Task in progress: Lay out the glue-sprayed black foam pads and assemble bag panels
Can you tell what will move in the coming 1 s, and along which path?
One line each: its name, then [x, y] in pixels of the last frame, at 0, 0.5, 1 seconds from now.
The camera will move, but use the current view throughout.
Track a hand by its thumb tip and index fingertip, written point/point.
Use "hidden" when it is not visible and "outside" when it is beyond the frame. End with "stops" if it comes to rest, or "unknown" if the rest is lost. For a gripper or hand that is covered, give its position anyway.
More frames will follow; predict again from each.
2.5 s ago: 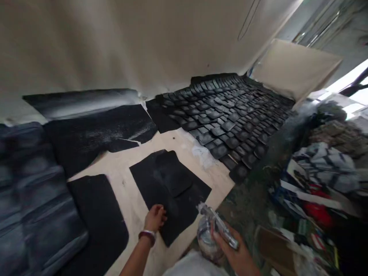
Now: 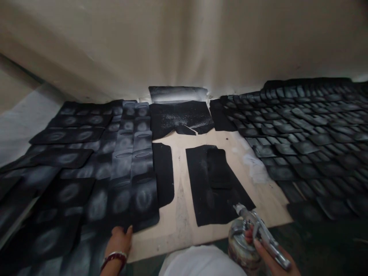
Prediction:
silver spray gun with glue cup: [251, 234] [263, 232] [260, 228]
left hand: [131, 226]/[123, 233] [205, 188]/[204, 189] [214, 183]/[214, 184]
right hand: [258, 242]/[255, 238] [268, 236]/[264, 230] [265, 231]/[261, 225]

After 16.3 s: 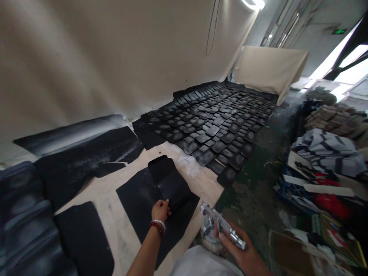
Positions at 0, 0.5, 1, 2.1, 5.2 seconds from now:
silver spray gun with glue cup: [216, 228] [211, 227] hidden [210, 222] [193, 226]
left hand: [168, 199]/[165, 206] [168, 200]/[165, 203] [168, 203]/[164, 206] [169, 204]/[165, 204] [152, 206]/[151, 211]
right hand: [223, 237]/[221, 225] [216, 234]/[216, 223] unknown

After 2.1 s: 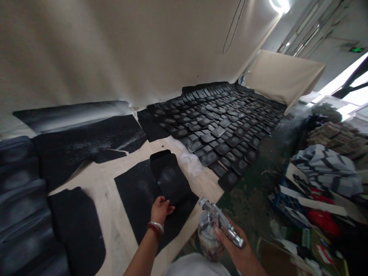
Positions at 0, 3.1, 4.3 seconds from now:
silver spray gun with glue cup: [215, 226] [198, 228] [215, 232]
left hand: [169, 201]/[165, 200] [151, 200]/[150, 205] [169, 201]/[166, 203]
right hand: [219, 233]/[218, 221] [204, 239]/[205, 236] [220, 238]/[218, 227]

